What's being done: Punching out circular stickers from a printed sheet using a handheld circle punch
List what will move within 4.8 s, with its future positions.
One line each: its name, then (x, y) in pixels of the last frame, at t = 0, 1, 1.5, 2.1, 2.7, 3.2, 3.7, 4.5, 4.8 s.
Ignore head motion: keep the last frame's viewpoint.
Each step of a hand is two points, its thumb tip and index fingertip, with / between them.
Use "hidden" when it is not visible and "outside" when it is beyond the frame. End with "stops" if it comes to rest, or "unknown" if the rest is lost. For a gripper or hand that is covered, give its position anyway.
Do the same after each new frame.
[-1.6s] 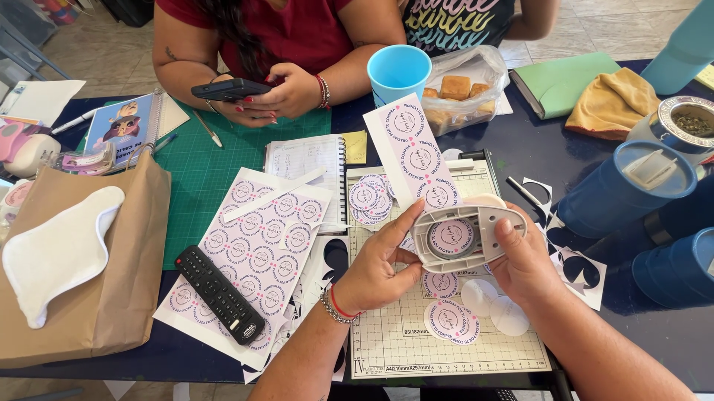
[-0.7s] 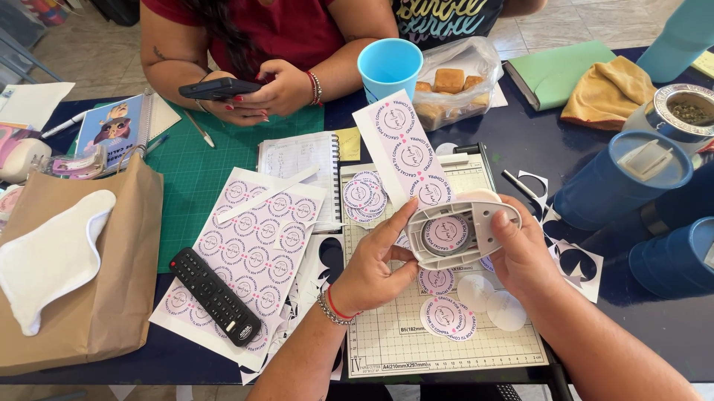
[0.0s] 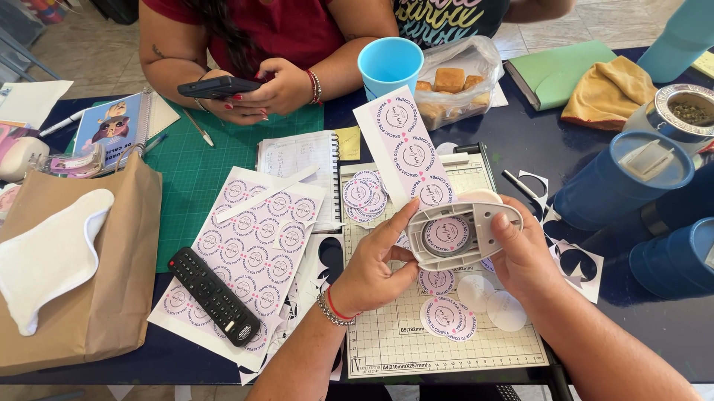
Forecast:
pink and white circle punch: (464, 233) (467, 231) (488, 179) (382, 166) (380, 162) (373, 168) (437, 157) (473, 212) (463, 226)
strip of printed round stickers: (413, 169) (414, 171) (462, 97) (301, 178) (298, 169) (299, 167) (297, 153) (388, 185) (416, 193)
left hand: (418, 264)/(417, 202) (420, 281)/(418, 206) (380, 230)/(380, 188) (336, 194)/(325, 177) (338, 192)/(321, 174) (337, 192)/(321, 178) (330, 197)/(304, 175) (382, 225)/(369, 181) (401, 241)/(395, 191)
right hand: (498, 214)/(479, 199) (493, 209)/(490, 205) (508, 190)/(536, 171) (391, 184)/(402, 138) (388, 180)/(409, 149) (381, 190)/(380, 159) (449, 170)/(466, 139) (506, 206)/(470, 189) (497, 219)/(481, 201)

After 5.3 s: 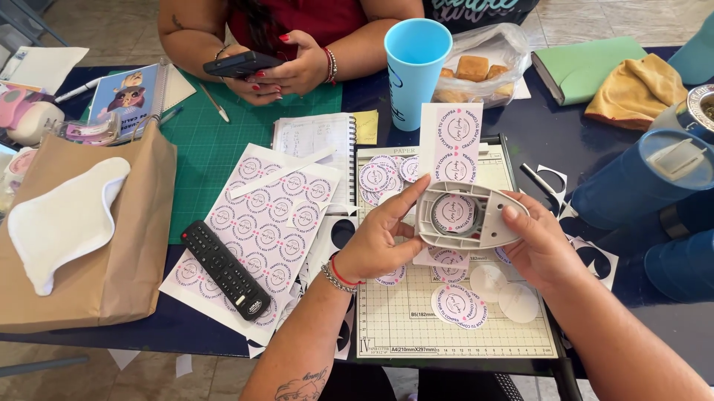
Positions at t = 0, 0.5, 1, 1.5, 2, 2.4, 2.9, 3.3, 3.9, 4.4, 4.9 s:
left hand: (427, 242)/(428, 175) (427, 246)/(429, 179) (427, 248)/(428, 179) (428, 247)/(429, 179) (428, 248)/(429, 179) (427, 247)/(429, 179) (426, 247)/(428, 180) (427, 248)/(428, 179) (428, 248)/(429, 179) (442, 248)/(419, 166) (441, 250)/(417, 171)
right hand: (503, 208)/(486, 193) (501, 210)/(483, 194) (503, 212)/(486, 195) (505, 212)/(489, 194) (503, 212)/(487, 194) (502, 212)/(488, 194) (502, 212)/(488, 195) (500, 211)/(486, 196) (504, 208)/(493, 195) (501, 215)/(494, 198) (500, 212)/(497, 204)

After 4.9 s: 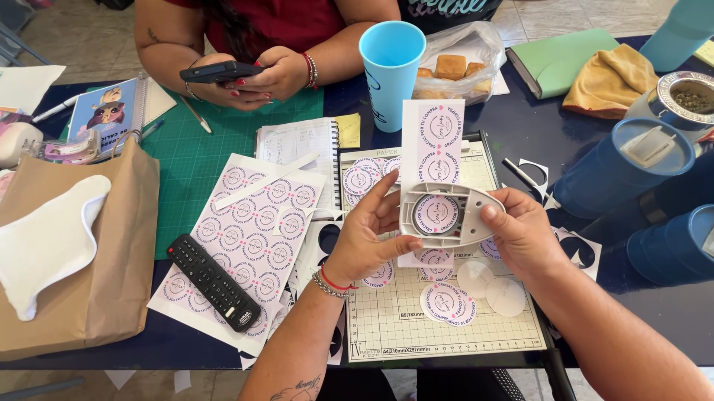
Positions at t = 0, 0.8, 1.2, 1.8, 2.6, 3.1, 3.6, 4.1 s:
pink and white circle punch: (451, 216) (426, 178) (443, 204) (457, 216) (497, 175) (468, 205) (470, 202) (463, 204)
strip of printed round stickers: (430, 179) (362, 178) (371, 227) (378, 229) (378, 199) (399, 207) (430, 204) (438, 204)
left hand: (423, 250)/(396, 172) (383, 209)/(379, 177) (399, 223)/(386, 191) (403, 231)/(395, 215) (370, 201)/(366, 181) (378, 204)/(383, 182) (409, 225)/(410, 192) (411, 220)/(410, 191)
right hand: (481, 208)/(479, 200) (436, 210)/(471, 175) (461, 232)/(489, 197) (466, 258)/(494, 210) (540, 164)/(508, 155) (499, 193)/(476, 175) (500, 188)/(488, 169) (491, 190)/(478, 173)

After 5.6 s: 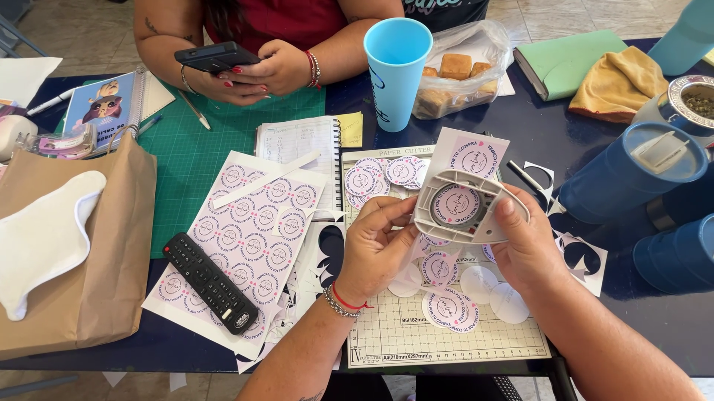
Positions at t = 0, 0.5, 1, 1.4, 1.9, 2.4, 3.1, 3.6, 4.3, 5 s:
right hand: (495, 195)/(479, 176) (497, 198)/(484, 182) (500, 202)/(491, 188) (500, 200)/(491, 187) (500, 202)/(491, 187) (500, 203)/(493, 188) stops

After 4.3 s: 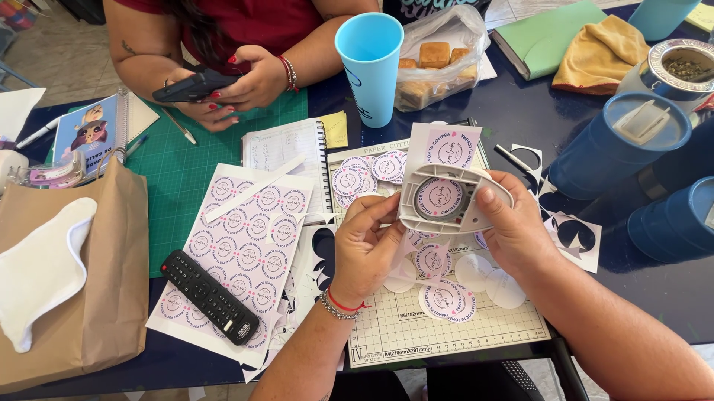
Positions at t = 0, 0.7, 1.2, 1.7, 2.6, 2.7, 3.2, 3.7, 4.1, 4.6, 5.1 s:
pink and white circle punch: (454, 199) (455, 200) (456, 200) (454, 203) (450, 195) (448, 194) (443, 194) stops
strip of printed round stickers: (431, 203) (431, 203) (435, 204) (434, 194) (442, 202) (445, 193) (440, 200) (435, 209) (443, 220) (442, 220) (432, 209)
left hand: (403, 221)/(397, 195) (401, 223)/(397, 196) (405, 225)/(399, 198) (401, 228)/(398, 206) (399, 226)/(410, 215) (396, 224)/(407, 212) (391, 221)/(402, 211) (386, 219)/(396, 209) (390, 220)/(404, 213) (386, 216)/(399, 208) (383, 220)/(400, 202)
right hand: (481, 189)/(477, 175) (484, 188)/(479, 178) (483, 184)/(485, 184) (480, 196)/(475, 172) (449, 220)/(457, 168) (452, 219)/(463, 168) (448, 226)/(462, 175) (453, 230)/(470, 189) (443, 232)/(459, 179) (459, 223)/(459, 175) (452, 224)/(457, 172)

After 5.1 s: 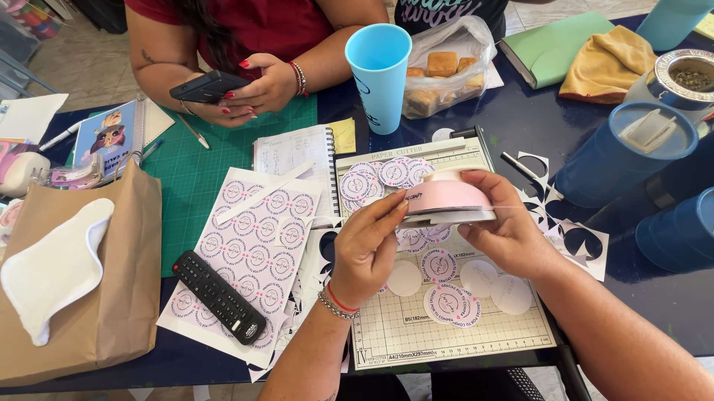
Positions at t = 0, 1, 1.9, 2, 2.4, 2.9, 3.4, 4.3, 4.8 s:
strip of printed round stickers: (441, 213) (448, 219) (431, 199) (431, 203) (422, 205) (410, 199) (403, 199) (383, 219) (401, 229)
left hand: (392, 223)/(409, 206) (420, 235)/(412, 216) (405, 229)/(397, 208) (400, 227)/(393, 204) (398, 224)/(395, 197) (387, 216)/(384, 199) (380, 214)/(381, 194) (369, 217)/(358, 179) (395, 224)/(387, 190)
right hand: (460, 229)/(465, 178) (474, 221)/(493, 171) (460, 221)/(457, 184) (461, 220)/(460, 182) (469, 211)/(459, 182) (460, 224)/(459, 189) (455, 222)/(455, 183) (490, 195)/(472, 175) (488, 197)/(476, 173)

